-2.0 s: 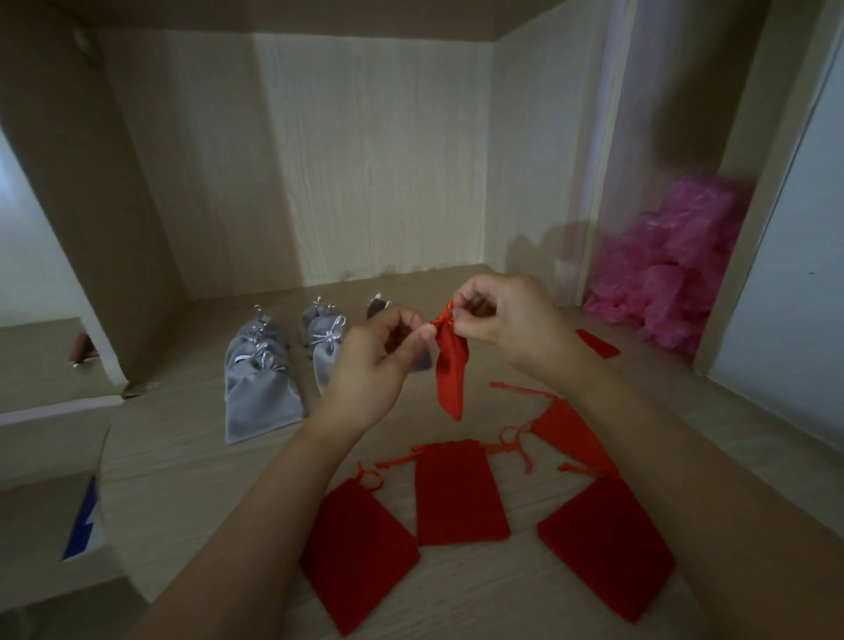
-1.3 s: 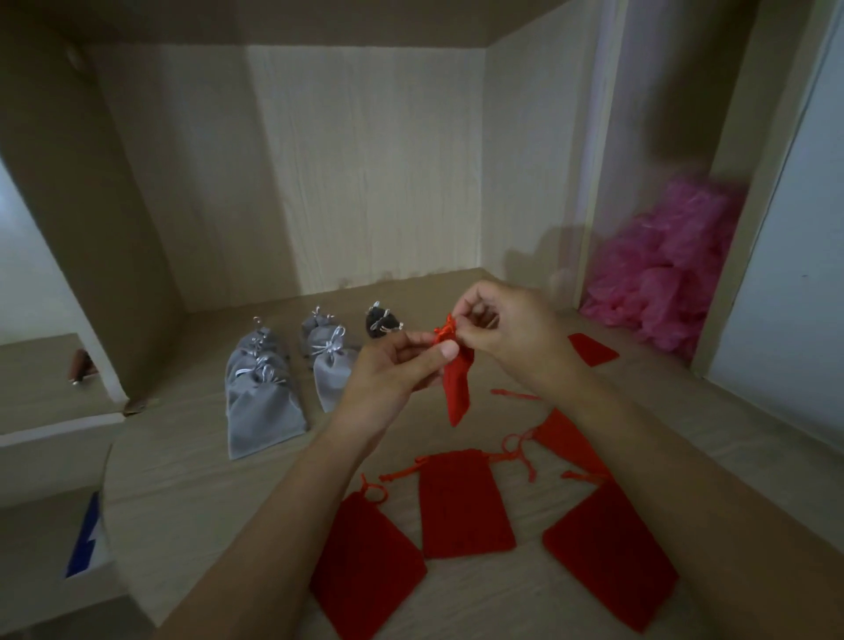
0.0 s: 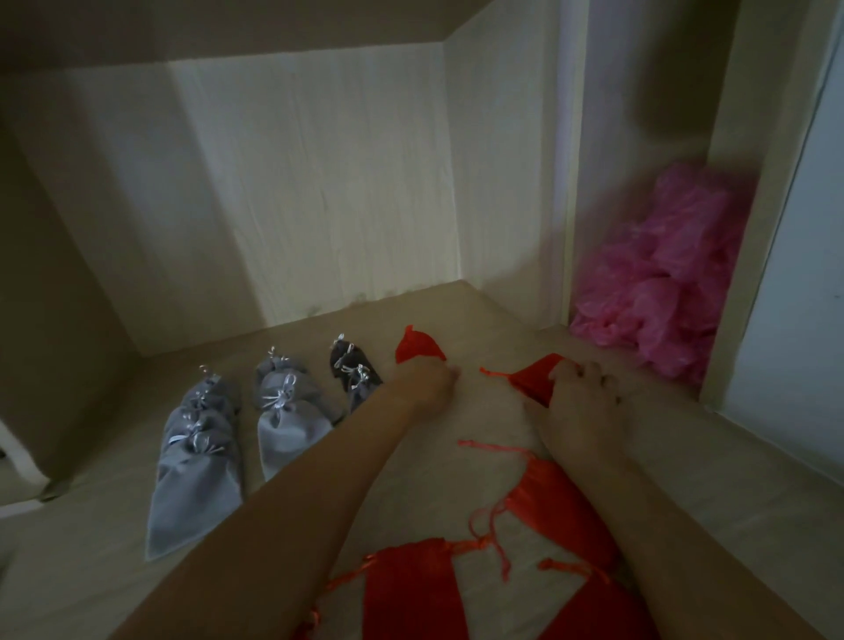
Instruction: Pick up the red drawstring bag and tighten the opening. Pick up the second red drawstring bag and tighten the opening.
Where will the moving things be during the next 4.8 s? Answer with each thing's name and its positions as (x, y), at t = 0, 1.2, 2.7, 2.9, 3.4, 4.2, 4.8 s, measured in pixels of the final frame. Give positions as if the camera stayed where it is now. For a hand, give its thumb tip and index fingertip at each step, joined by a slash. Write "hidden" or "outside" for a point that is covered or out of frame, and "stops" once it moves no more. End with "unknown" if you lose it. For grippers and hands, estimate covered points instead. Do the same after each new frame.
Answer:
red drawstring bag: (418, 348) (374, 353) stops
red drawstring bag: (538, 379) (455, 415) (430, 502) (431, 507) (379, 495) (356, 466) (380, 395)
left hand: (446, 365)/(441, 365) (418, 400)/(410, 412) (369, 406)/(394, 384) (383, 419)/(397, 424) (367, 385)/(387, 384) (375, 394)/(369, 392) (342, 376)/(330, 388)
right hand: (526, 391)/(556, 372) (462, 359)/(433, 351) (371, 382)/(363, 369) (365, 393)/(357, 384) (351, 421)/(364, 402) (378, 417)/(369, 379) (449, 340)/(435, 358)

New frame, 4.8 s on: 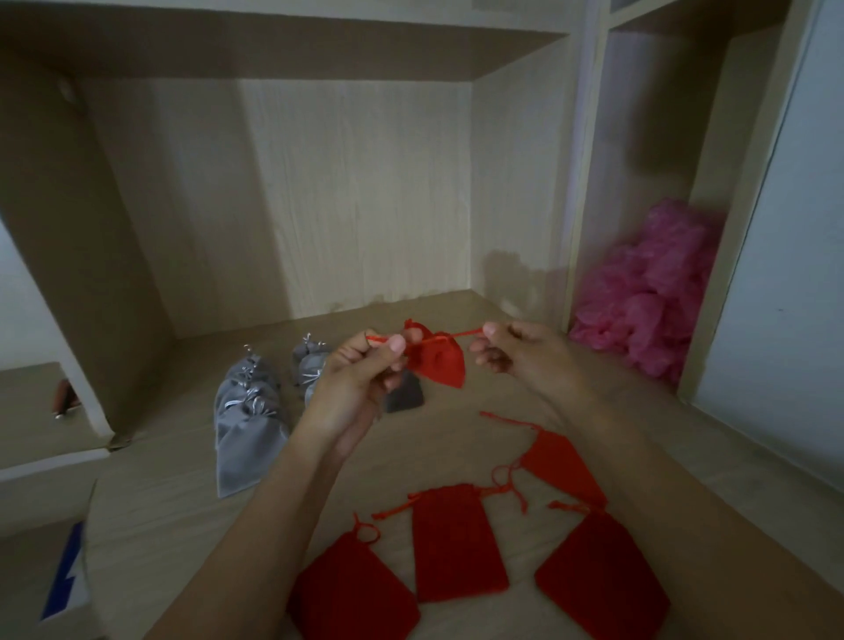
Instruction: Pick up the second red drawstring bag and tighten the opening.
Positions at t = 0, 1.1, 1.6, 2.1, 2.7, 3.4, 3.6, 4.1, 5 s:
red drawstring bag: (438, 360) (453, 424) (452, 429) (429, 426) (447, 398) (430, 375) (432, 343) (433, 418) (429, 417)
left hand: (411, 343)/(397, 354) (438, 377)/(438, 385) (446, 399)/(436, 397) (439, 373)/(443, 386) (407, 361)/(434, 380) (429, 367)/(439, 369) (425, 357)/(437, 377) (415, 346)/(421, 373) (415, 380)/(424, 361)
right hand: (484, 327)/(473, 340) (472, 379)/(465, 377) (457, 383)/(457, 386) (456, 387)/(463, 396) (455, 369)/(463, 378) (447, 379)/(452, 386) (440, 385)/(452, 393) (433, 367)/(431, 379) (421, 365)/(409, 367)

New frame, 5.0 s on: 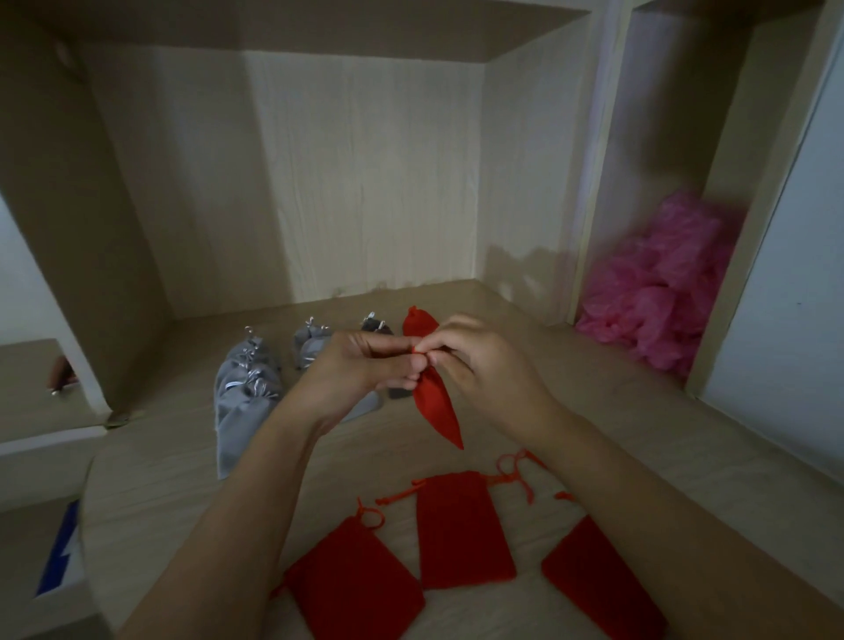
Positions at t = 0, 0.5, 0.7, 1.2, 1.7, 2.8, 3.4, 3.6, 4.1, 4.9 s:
red drawstring bag: (437, 402) (449, 392) (459, 404) (452, 387) (452, 378) (449, 412) (447, 386) (439, 392) (440, 399) (435, 400)
left hand: (424, 364)/(433, 346) (423, 330)/(435, 349) (436, 338)/(438, 356) (430, 334)/(439, 331) (427, 330)/(444, 331) (424, 355)/(433, 337) (426, 331)/(426, 323) (433, 332)/(436, 316) (438, 336)/(438, 324) (437, 333)/(442, 320)
right hand: (430, 350)/(417, 351) (428, 340)/(431, 328) (435, 350)/(437, 346) (442, 337)/(440, 338) (440, 330)/(442, 350) (433, 345)/(439, 362) (442, 335)/(428, 329) (444, 336)/(435, 326) (454, 339)/(439, 335) (454, 346)/(441, 341)

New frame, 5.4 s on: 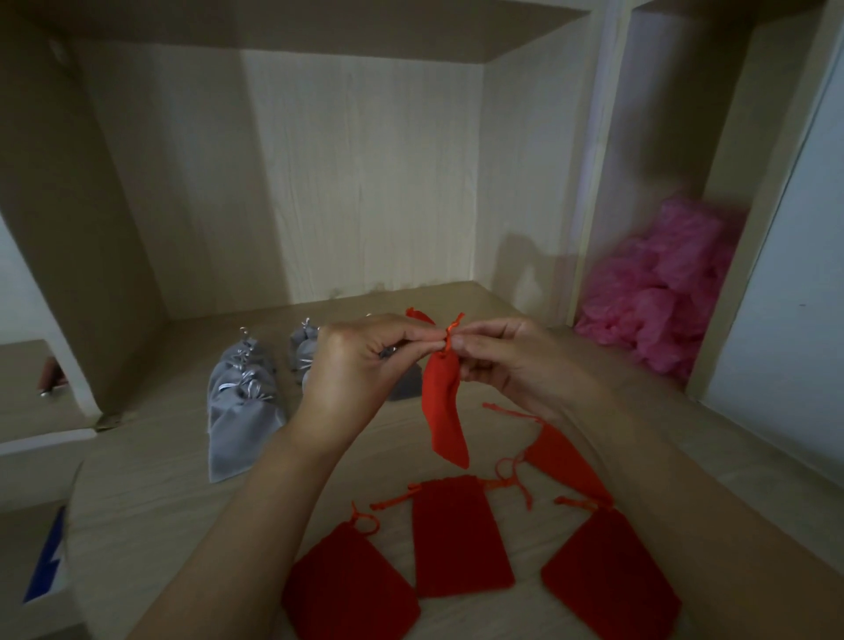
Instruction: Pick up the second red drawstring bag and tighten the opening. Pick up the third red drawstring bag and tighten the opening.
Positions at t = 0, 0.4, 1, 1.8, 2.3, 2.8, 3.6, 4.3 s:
red drawstring bag: (443, 406) (454, 403) (465, 368) (466, 377) (469, 367) (472, 391) (429, 332) (428, 331)
left hand: (441, 340)/(443, 325) (443, 339)/(439, 330) (423, 316)/(441, 339) (432, 326)/(443, 339) (442, 332)/(452, 345) (452, 371)/(449, 371) (415, 317)/(395, 311) (452, 503)/(430, 478)
right hand: (448, 346)/(441, 347) (444, 340)/(447, 344) (463, 321)/(466, 327) (457, 327)/(450, 319) (464, 310)/(451, 313) (487, 341)/(483, 339) (532, 378)/(529, 371) (534, 388)/(529, 386)

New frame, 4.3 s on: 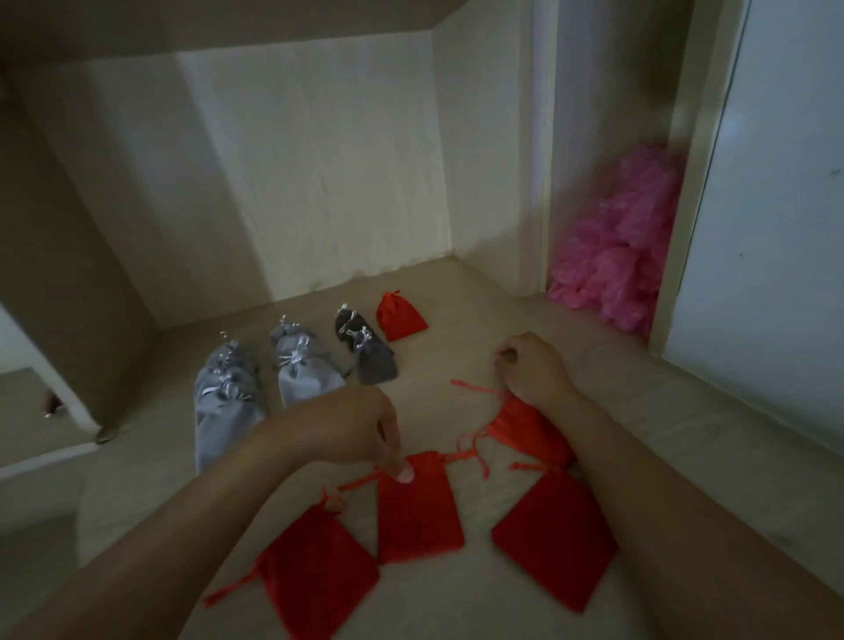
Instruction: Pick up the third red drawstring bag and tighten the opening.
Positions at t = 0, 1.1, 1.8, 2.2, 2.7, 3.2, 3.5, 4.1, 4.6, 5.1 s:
red drawstring bag: (417, 507) (421, 363) (426, 354) (398, 395) (398, 403) (405, 406) (406, 402) (419, 423) (406, 369) (436, 392)
left hand: (412, 477)/(394, 455) (372, 338)/(377, 312) (343, 340)/(355, 346) (338, 327)/(344, 332) (380, 347)/(393, 343) (398, 352)/(413, 350) (377, 342)/(390, 354) (399, 356)/(398, 352) (391, 345)/(381, 363) (407, 367)/(402, 370)
right hand: (501, 359)/(498, 357) (474, 327)/(465, 330) (491, 281)/(500, 309) (445, 308)/(440, 302) (391, 354)/(388, 344) (401, 351)/(431, 342) (393, 372)/(390, 358) (408, 357)/(394, 347) (443, 335)/(429, 341) (474, 325)/(465, 327)

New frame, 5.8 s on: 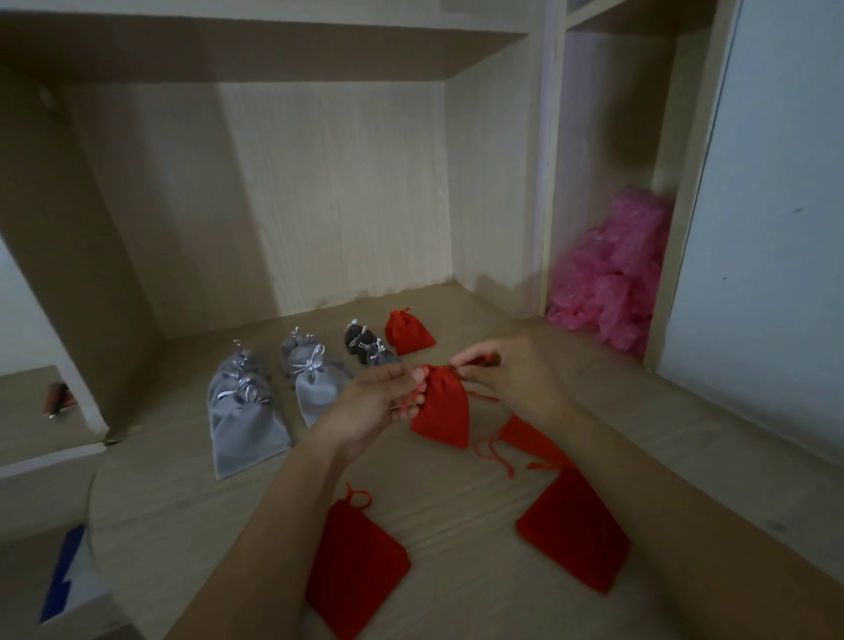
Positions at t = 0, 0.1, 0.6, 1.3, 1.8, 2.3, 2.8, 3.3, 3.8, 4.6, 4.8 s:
red drawstring bag: (443, 409) (449, 413) (426, 403) (407, 412) (434, 403) (435, 414) (442, 400) (446, 420) (429, 408) (430, 416) (431, 419)
left hand: (425, 373)/(431, 380) (429, 378)/(437, 386) (427, 366)/(437, 372) (408, 339)/(406, 360) (404, 352)/(415, 356) (421, 380)/(428, 362) (419, 353)/(428, 353) (429, 362)/(435, 369) (420, 351)/(428, 352) (430, 360)/(432, 358) (425, 372)/(434, 355)
right hand: (454, 372)/(449, 364) (458, 376)/(450, 367) (462, 379)/(461, 382) (426, 368)/(418, 374) (428, 351)/(420, 360) (429, 371)/(415, 357) (426, 356)/(417, 345) (432, 374)/(436, 366) (422, 361)/(421, 373) (424, 361)/(429, 370) (427, 365)/(431, 373)

